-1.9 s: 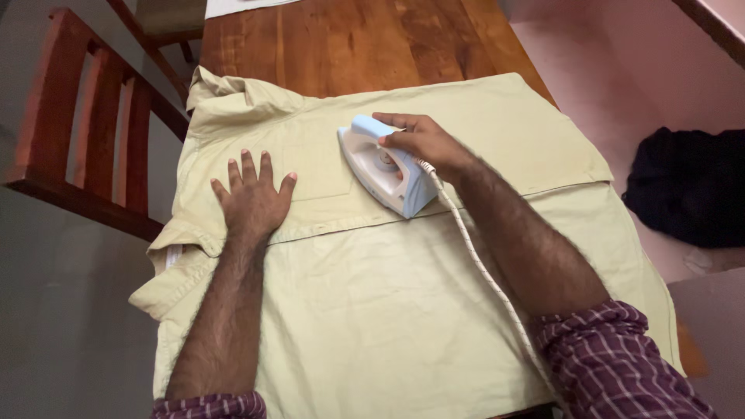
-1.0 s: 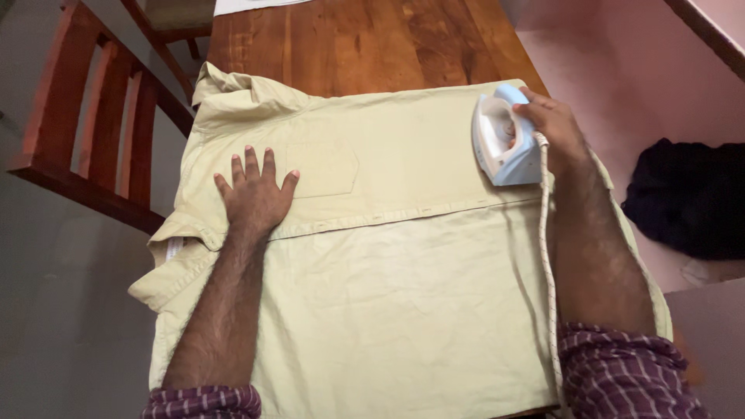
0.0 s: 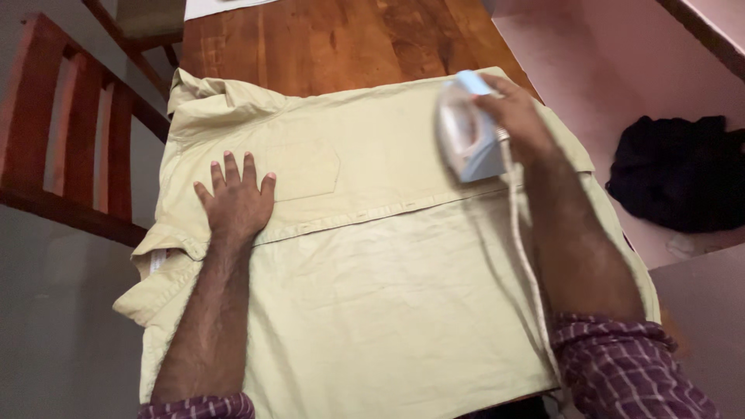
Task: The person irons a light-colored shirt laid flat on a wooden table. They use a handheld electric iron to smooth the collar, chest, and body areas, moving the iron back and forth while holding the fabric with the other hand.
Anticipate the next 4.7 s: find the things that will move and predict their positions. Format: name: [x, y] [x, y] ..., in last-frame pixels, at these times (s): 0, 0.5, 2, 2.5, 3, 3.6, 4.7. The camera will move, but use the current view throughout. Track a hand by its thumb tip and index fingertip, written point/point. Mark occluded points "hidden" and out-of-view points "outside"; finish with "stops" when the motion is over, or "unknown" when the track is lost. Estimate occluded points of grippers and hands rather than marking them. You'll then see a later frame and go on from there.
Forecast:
blue and white electric iron: [471, 128] [403, 149] [506, 123] [396, 153] [372, 155] [401, 124] [490, 110]
right hand: [476, 97]/[469, 81] [406, 123]/[406, 105] [517, 95]/[519, 82] [403, 130]/[391, 106] [368, 135]/[362, 117] [387, 100]/[401, 81] [482, 86]/[499, 68]

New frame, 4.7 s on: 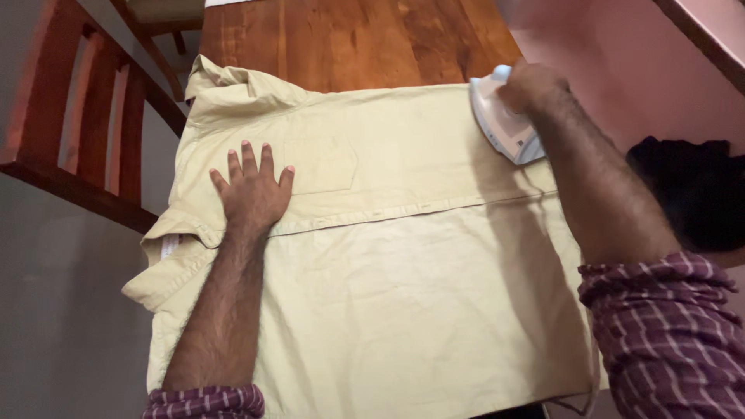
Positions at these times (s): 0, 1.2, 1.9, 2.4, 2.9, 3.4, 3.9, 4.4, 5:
blue and white electric iron: [508, 116] [454, 130] [532, 118] [448, 143] [446, 157] [515, 143] [542, 135] [549, 132] [548, 140]
right hand: [502, 92]/[520, 75] [438, 109]/[464, 91] [517, 95]/[555, 83] [428, 127]/[456, 109] [424, 142]/[451, 122] [497, 123]/[530, 110] [526, 115]/[558, 99] [533, 116]/[564, 95] [532, 118]/[563, 105]

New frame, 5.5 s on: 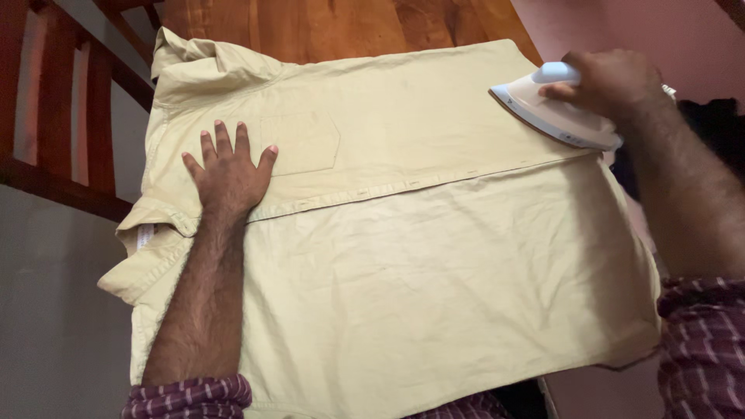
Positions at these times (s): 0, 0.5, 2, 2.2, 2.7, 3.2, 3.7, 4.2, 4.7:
blue and white electric iron: [555, 108] [576, 96] [423, 96] [450, 89] [514, 84] [525, 87] [528, 86] [460, 81] [383, 133]
right hand: [539, 98]/[567, 69] [563, 82]/[599, 57] [401, 75]/[435, 52] [430, 66]/[464, 42] [502, 54]/[540, 43] [517, 53]/[561, 50] [522, 50]/[563, 49] [448, 41]/[481, 33] [359, 104]/[384, 89]

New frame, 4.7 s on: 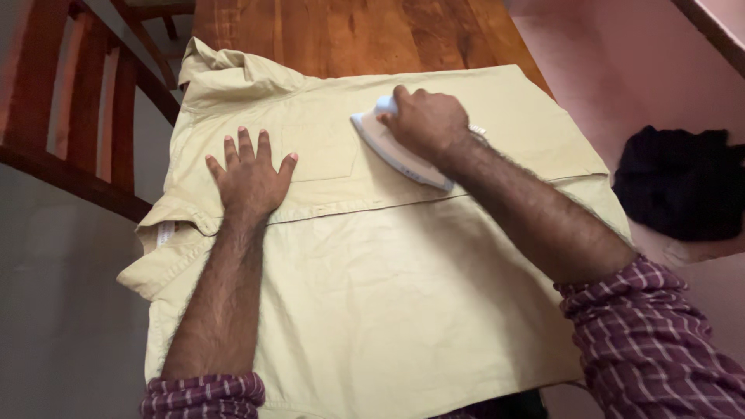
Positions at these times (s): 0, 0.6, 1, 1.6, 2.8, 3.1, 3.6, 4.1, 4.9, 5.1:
blue and white electric iron: [400, 144] [506, 110] [535, 108] [555, 110] [468, 127] [527, 119] [551, 114] [538, 156] [378, 317] [405, 304]
left hand: [293, 158]/[261, 133] [293, 157]/[260, 132] [294, 158]/[260, 133] [294, 157]/[260, 131] [293, 155]/[261, 130] [291, 156]/[259, 131] [292, 157]/[260, 132] [289, 155]/[257, 129] [307, 215]/[273, 178] [309, 215]/[271, 178]
right hand: [379, 116]/[403, 102] [496, 75]/[526, 70] [531, 69]/[563, 68] [547, 73]/[578, 72] [455, 94]/[479, 84] [519, 85]/[546, 81] [548, 77]/[576, 71] [554, 128]/[539, 97] [364, 294]/[354, 239] [400, 274]/[383, 237]

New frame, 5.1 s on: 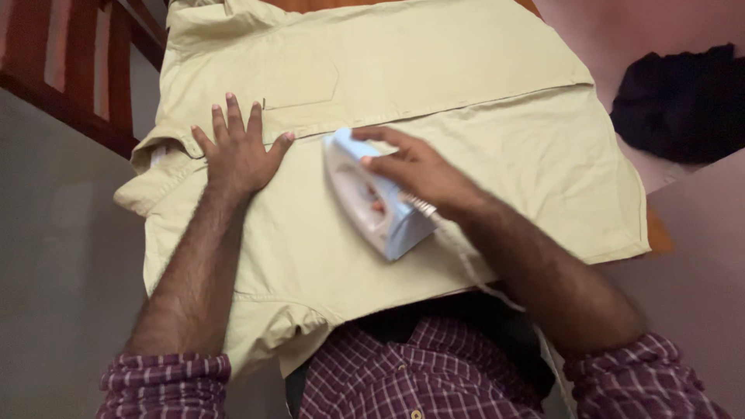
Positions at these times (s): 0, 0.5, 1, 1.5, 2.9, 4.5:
blue and white electric iron: [376, 196] [524, 156] [599, 143] [597, 147] [620, 200] [401, 217]
right hand: [367, 161]/[354, 135] [543, 115]/[531, 94] [628, 100]/[619, 85] [648, 116]/[633, 81] [677, 171]/[652, 154] [420, 196]/[398, 177]

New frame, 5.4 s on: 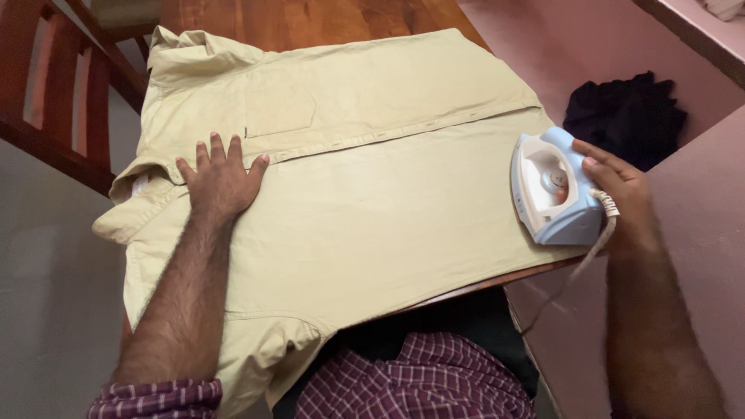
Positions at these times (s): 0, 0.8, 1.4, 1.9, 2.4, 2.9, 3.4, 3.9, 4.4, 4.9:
blue and white electric iron: [556, 189] [424, 207] [361, 237] [479, 199] [564, 185] [522, 185] [418, 207] [532, 164] [552, 158] [394, 204]
left hand: [264, 158]/[232, 137] [265, 159]/[234, 137] [265, 158]/[233, 137] [265, 159]/[233, 138] [265, 158]/[233, 137] [266, 159]/[235, 137] [265, 160]/[234, 138] [265, 161]/[234, 139] [264, 159]/[232, 138] [254, 154]/[214, 128]
right hand: [587, 163]/[574, 146] [445, 195]/[426, 169] [367, 213]/[347, 200] [502, 175]/[484, 167] [597, 159]/[579, 148] [558, 164]/[537, 148] [441, 180]/[421, 171] [563, 134]/[548, 127] [582, 125]/[569, 111] [427, 189]/[406, 161]

